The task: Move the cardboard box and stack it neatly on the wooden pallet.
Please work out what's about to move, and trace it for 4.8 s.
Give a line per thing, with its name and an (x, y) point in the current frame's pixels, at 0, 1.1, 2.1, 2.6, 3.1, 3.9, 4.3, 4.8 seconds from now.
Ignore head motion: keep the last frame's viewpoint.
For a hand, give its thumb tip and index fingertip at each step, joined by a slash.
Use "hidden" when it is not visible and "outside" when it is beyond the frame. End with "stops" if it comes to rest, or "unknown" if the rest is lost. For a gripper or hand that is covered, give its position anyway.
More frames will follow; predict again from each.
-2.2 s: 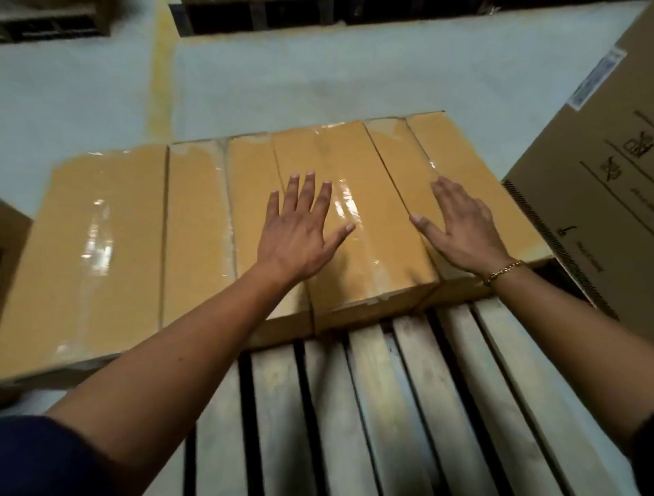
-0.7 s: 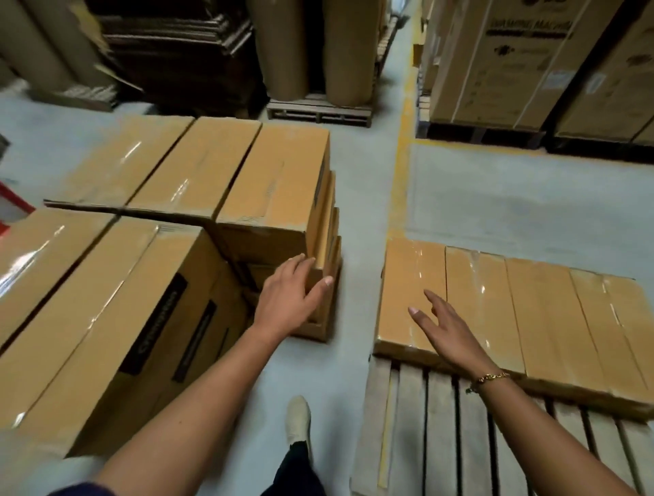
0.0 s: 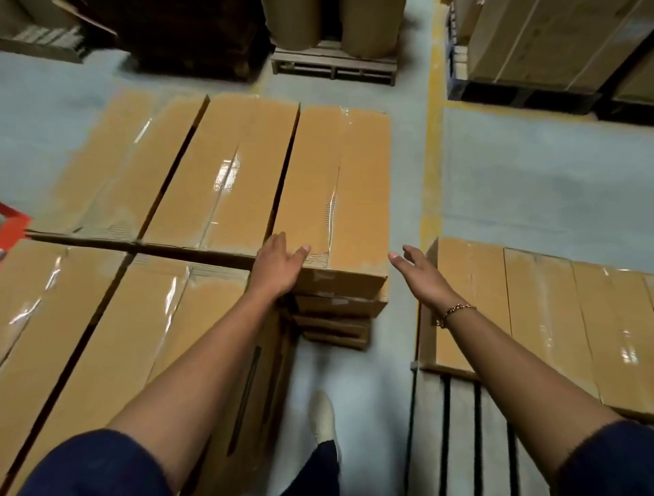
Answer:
taped cardboard box with torn patches: (335, 194) (360, 207) (529, 428) outside (493, 483) (468, 436) stops
left hand: (307, 244)/(282, 231) (322, 230)/(307, 227) outside outside outside outside outside outside
right hand: (391, 251)/(403, 243) (398, 229)/(405, 233) outside outside outside outside outside outside

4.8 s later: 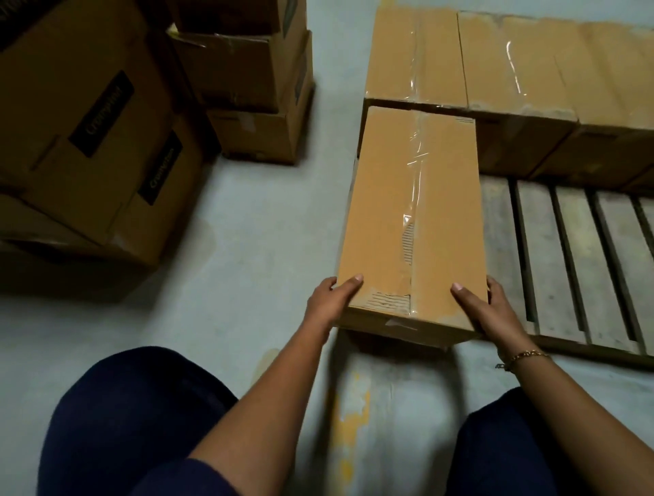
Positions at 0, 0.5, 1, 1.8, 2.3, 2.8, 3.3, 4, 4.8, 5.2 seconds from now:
taped cardboard box with torn patches: (415, 217) (416, 219) (410, 213) (410, 207) (407, 207) (409, 209) (407, 205) stops
left hand: (363, 272)/(342, 280) (365, 264)/(352, 264) (359, 255)/(347, 257) (364, 247)/(327, 229) (343, 263)/(305, 271) (348, 265)/(331, 278) (346, 261)/(335, 276) (348, 239)/(344, 250) (354, 251)/(344, 247) (353, 251)/(342, 247)
right hand: (454, 283)/(480, 275) (452, 282)/(466, 278) (445, 274)/(460, 271) (447, 255)/(465, 256) (447, 258)/(461, 258) (447, 259)/(459, 258) (445, 257)/(459, 256) (451, 263)/(463, 268) stops

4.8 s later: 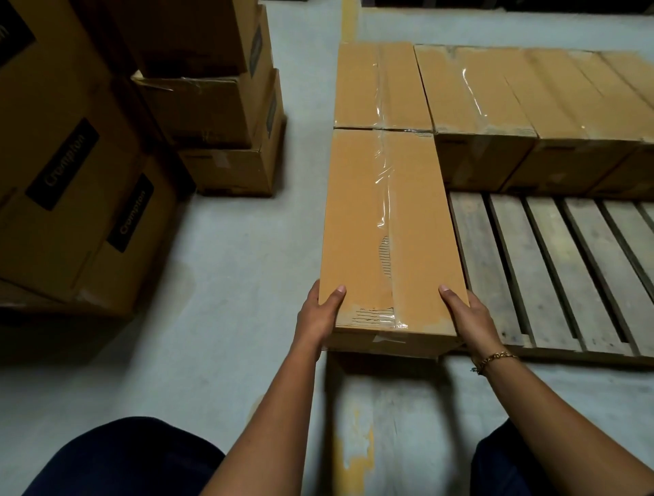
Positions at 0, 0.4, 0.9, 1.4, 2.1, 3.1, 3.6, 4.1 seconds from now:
taped cardboard box with small hole: (184, 36) (184, 36) (184, 36) (184, 36) (184, 36) (184, 36) (222, 42) (225, 41)
left hand: (342, 284)/(330, 279) (340, 284)/(328, 280) (338, 251)/(304, 237) (285, 40)/(240, 35) outside outside outside outside
right hand: (443, 286)/(445, 288) (443, 287)/(447, 289) (440, 268)/(470, 253) (462, 102)/(493, 85) outside outside outside outside

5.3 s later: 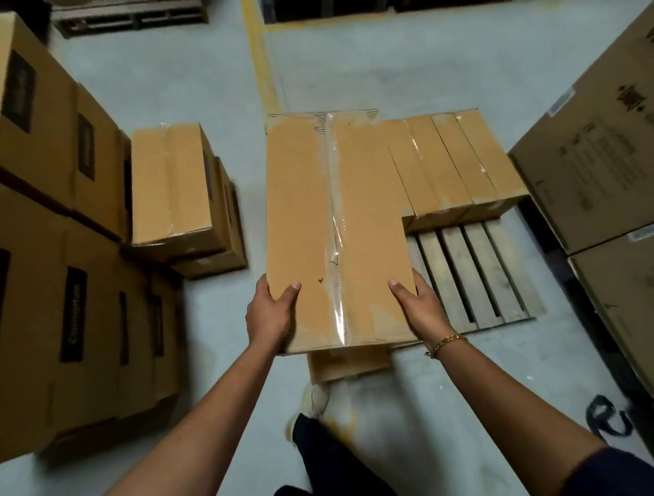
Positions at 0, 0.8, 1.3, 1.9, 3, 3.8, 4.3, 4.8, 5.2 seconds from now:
taped cardboard box with small hole: (337, 230) (476, 349) (451, 332) (415, 317) (416, 324) (407, 305) (405, 300) (406, 300) (403, 295)
left hand: (295, 280)/(275, 275) (471, 420)/(436, 404) (444, 385)/(425, 375) (409, 364)/(391, 358) (421, 385)/(385, 354) (413, 383)/(386, 355) (404, 376)/(378, 355) (405, 376)/(385, 354) (401, 370)/(384, 352)
right hand: (392, 280)/(396, 268) (566, 413)/(558, 397) (510, 375)/(506, 365) (461, 351)/(460, 341) (461, 403)/(469, 352) (447, 374)/(457, 331) (444, 370)/(453, 326) (444, 366)/(452, 334) (442, 362)/(451, 330)

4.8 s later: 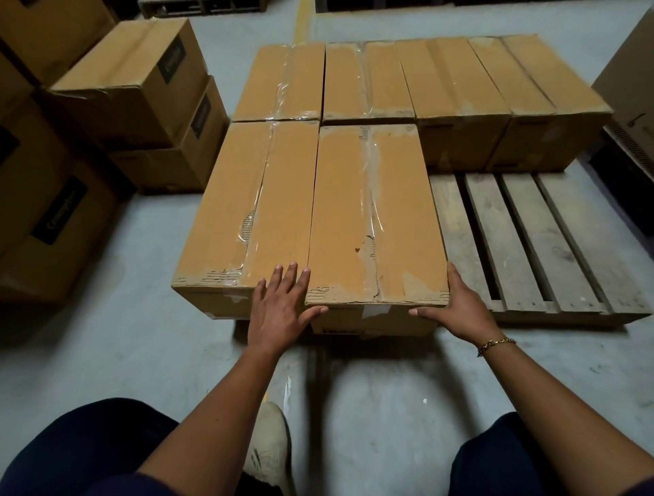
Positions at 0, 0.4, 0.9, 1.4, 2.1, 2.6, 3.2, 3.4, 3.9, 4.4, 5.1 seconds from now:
left hand: (325, 303)/(304, 266) (323, 296)/(305, 265) (319, 294)/(304, 262) (318, 292)/(302, 264) (319, 289)/(308, 261) (316, 292)/(303, 260) (313, 291)/(304, 264) (318, 285)/(306, 259) (264, 176)/(250, 147) outside outside
right hand: (409, 314)/(437, 264) (407, 305)/(437, 258) (408, 305)/(438, 256) (407, 300)/(438, 251) (411, 298)/(443, 248) (417, 299)/(446, 263) (423, 300)/(434, 277) (418, 298)/(452, 259) (393, 189)/(424, 158) outside outside

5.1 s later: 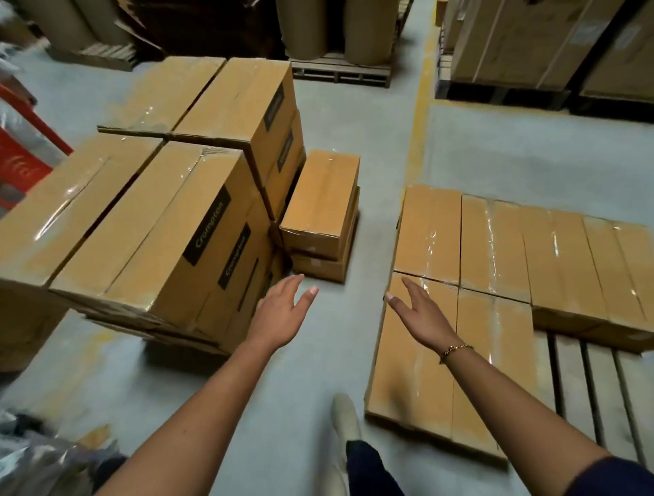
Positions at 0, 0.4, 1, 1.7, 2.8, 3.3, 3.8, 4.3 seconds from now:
taped plain cardboard box: (321, 201) (321, 201) (321, 201) (327, 195) (403, 183) (486, 295) outside outside
left hand: (312, 287)/(303, 273) (302, 217)/(294, 216) (301, 187)/(292, 191) (304, 207)/(295, 210) (363, 207)/(344, 206) (438, 330)/(414, 317) outside/(587, 461) outside/(637, 479)
right hand: (388, 292)/(403, 274) (355, 230)/(367, 225) (339, 193)/(349, 198) (334, 204)/(344, 211) (427, 216)/(451, 222) (535, 358)/(552, 360) outside outside

